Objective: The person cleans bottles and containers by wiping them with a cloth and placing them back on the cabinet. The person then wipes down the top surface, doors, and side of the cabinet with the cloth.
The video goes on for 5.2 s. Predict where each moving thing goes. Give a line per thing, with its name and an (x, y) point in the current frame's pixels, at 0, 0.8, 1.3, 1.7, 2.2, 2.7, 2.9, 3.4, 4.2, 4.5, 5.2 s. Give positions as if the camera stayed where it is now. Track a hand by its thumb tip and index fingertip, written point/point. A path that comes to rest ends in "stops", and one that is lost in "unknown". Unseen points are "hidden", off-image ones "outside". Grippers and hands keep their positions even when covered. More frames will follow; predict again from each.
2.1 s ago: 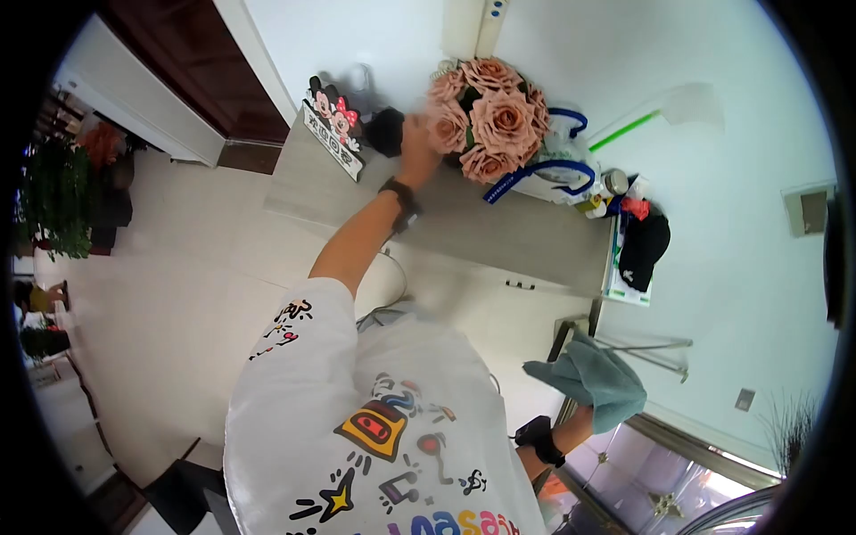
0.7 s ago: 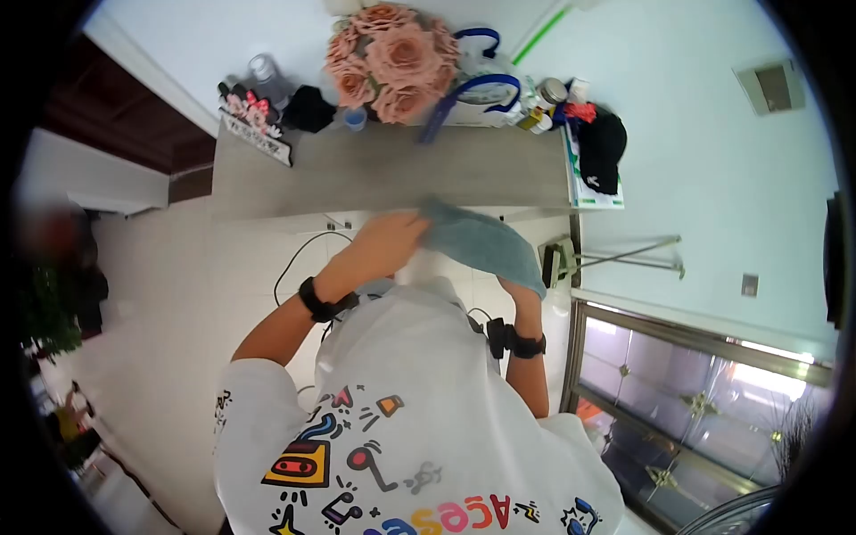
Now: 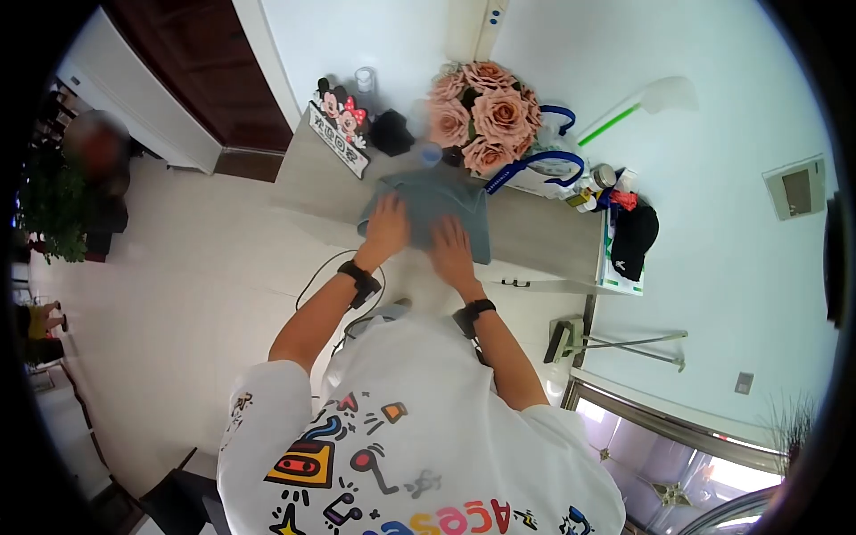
blue-gray cleaning cloth: (427, 210) (434, 215) (451, 223) (519, 242) (556, 250) (566, 252) (566, 253) (561, 256) (535, 279) (518, 278) (442, 233)
left hand: (402, 222)/(400, 197) (405, 216)/(403, 191) (423, 230)/(425, 201) (477, 266)/(490, 233) (526, 267)/(539, 240) (549, 263)/(558, 238) (550, 261)/(558, 238) (542, 264)/(548, 246) (489, 278)/(492, 264) (472, 266)/(470, 257) (431, 234)/(406, 208)
right hand: (431, 251)/(436, 224) (448, 257)/(454, 238) (450, 233)/(459, 213) (520, 249)/(530, 235) (560, 249)/(571, 239) (571, 239)/(581, 230) (572, 239)/(582, 230) (568, 251)/(578, 241) (554, 277)/(559, 270) (541, 266)/(546, 253) (471, 261)/(471, 232)

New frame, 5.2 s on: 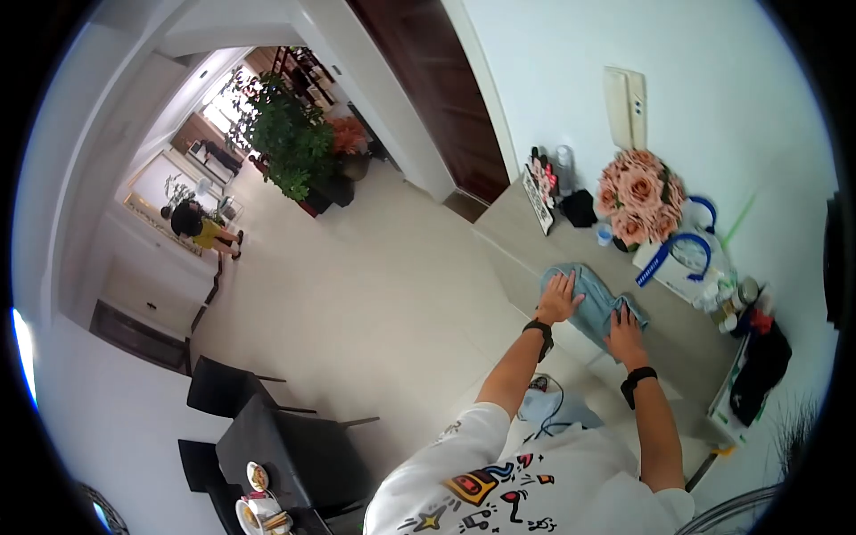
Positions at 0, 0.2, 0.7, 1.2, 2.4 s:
left hand: (582, 300)/(571, 270) (570, 308)/(572, 271) (571, 280)/(578, 265) (557, 290)/(585, 269) (566, 298)/(584, 280)
right hand: (605, 339)/(615, 311) (597, 329)/(611, 293) (588, 320)/(603, 287) stops

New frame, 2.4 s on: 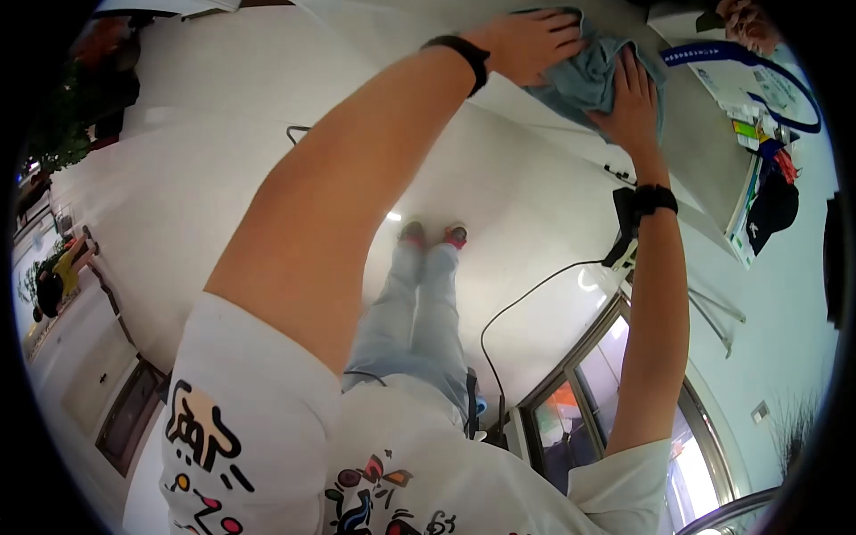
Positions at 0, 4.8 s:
blue-gray cleaning cloth: (590, 74) (493, 97)
left hand: (544, 72)/(584, 44) (512, 58)/(510, 40)
right hand: (591, 104)/(614, 53) (547, 80)/(572, 85)

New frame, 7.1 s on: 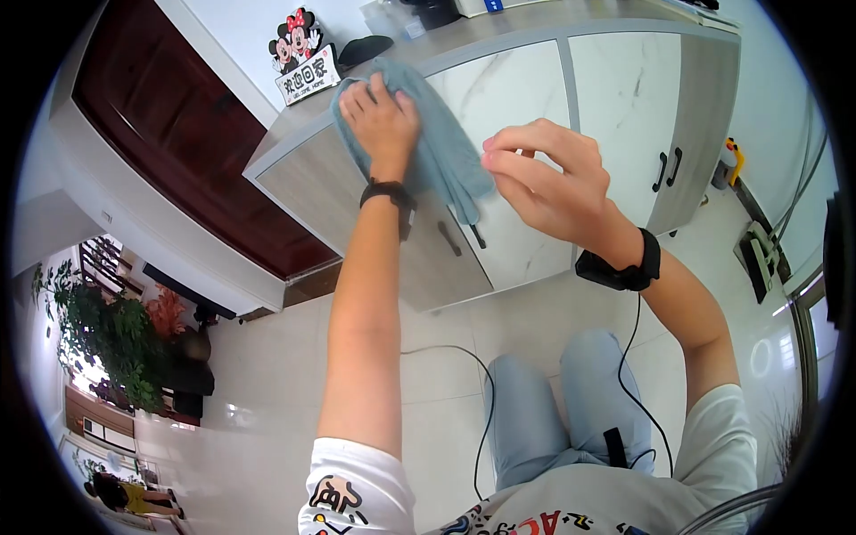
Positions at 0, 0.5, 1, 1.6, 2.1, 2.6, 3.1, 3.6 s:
blue-gray cleaning cloth: (421, 136) (416, 141) (430, 135) (451, 137) (486, 136) (483, 109) (514, 119) (528, 90)
left hand: (400, 93)/(377, 74) (400, 96)/(377, 74) (400, 95)/(376, 73) (405, 110)/(382, 75) (454, 94)/(433, 52) (506, 59)/(459, 35) (508, 43)/(460, 39) (460, 53)/(447, 45)
right hand: (496, 160)/(490, 160) (434, 122)/(430, 109) (462, 99)/(451, 90) (485, 99)/(488, 97) (529, 83)/(531, 80) (500, 128)/(514, 130) (544, 123)/(560, 131) (571, 3)/(570, 9)

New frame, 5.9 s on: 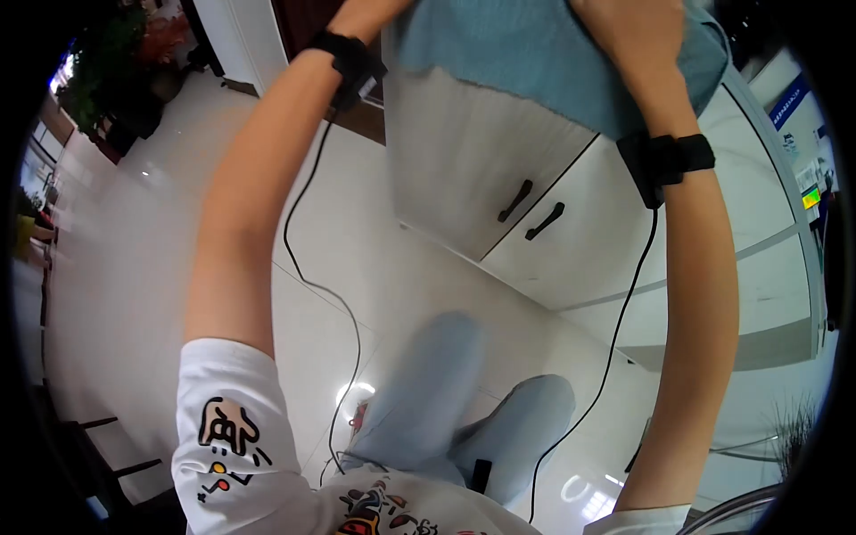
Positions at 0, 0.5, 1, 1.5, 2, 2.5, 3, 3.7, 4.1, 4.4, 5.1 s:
blue-gray cleaning cloth: (542, 56) (596, 42) (747, 176) (764, 211) (779, 249) (778, 294) (770, 305) (691, 173) (490, 62) (457, 122) (668, 72)
left hand: outside outside (739, 135)/(758, 101) (772, 168)/(776, 151) (802, 219)/(798, 200) (815, 278)/(812, 258) (817, 298)/(815, 276) (685, 143)/(720, 135) (451, 37)/outside (431, 137)/(421, 100) (671, 11)/outside
right hand: outside (641, 41)/outside (752, 153)/(779, 134) (779, 187)/(793, 183) (804, 228)/(806, 232) (811, 286)/(815, 286) (809, 300)/(818, 297) (723, 196)/(747, 167) (538, 66)/(549, 20) (475, 114)/(466, 77) (701, 53)/(722, 32)

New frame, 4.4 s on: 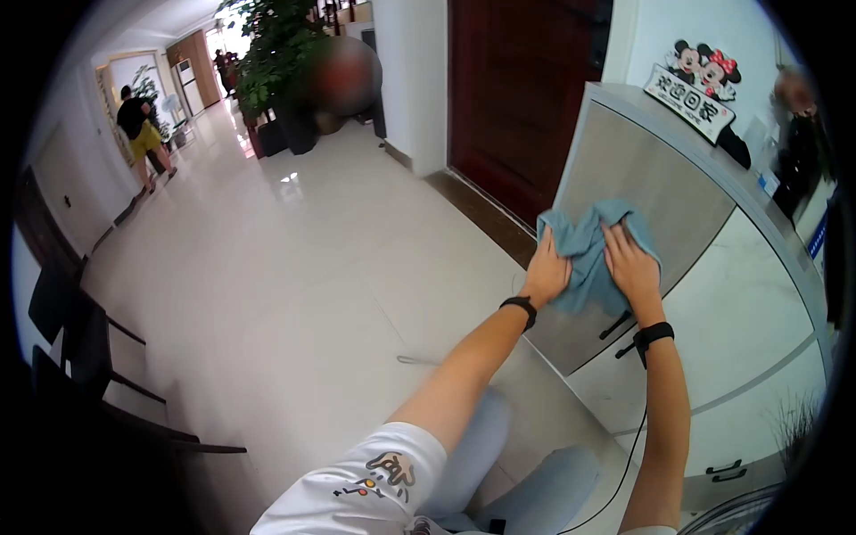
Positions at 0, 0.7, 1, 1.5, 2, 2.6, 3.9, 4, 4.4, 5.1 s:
blue-gray cleaning cloth: (593, 254) (726, 233) (718, 226) (677, 196) (656, 203) (648, 207) (696, 263) (690, 270) (684, 257) (671, 316)
left hand: (571, 260)/(571, 231) (734, 188)/(730, 170) (742, 179)/(720, 172) (674, 119)/(659, 123) (622, 103)/(621, 97) (610, 154)/(613, 124) (714, 223)/(726, 189) (706, 233)/(716, 200) (680, 245)/(689, 213) (635, 324)/(660, 297)
right hand: (607, 251)/(607, 223) (749, 216)/(763, 196) (749, 205)/(757, 202) (708, 164)/(720, 167) (692, 165)/(706, 159) (685, 185)/(698, 155) (738, 225)/(757, 204) (732, 227)/(753, 206) (713, 229)/(730, 209) (683, 311)/(691, 289)

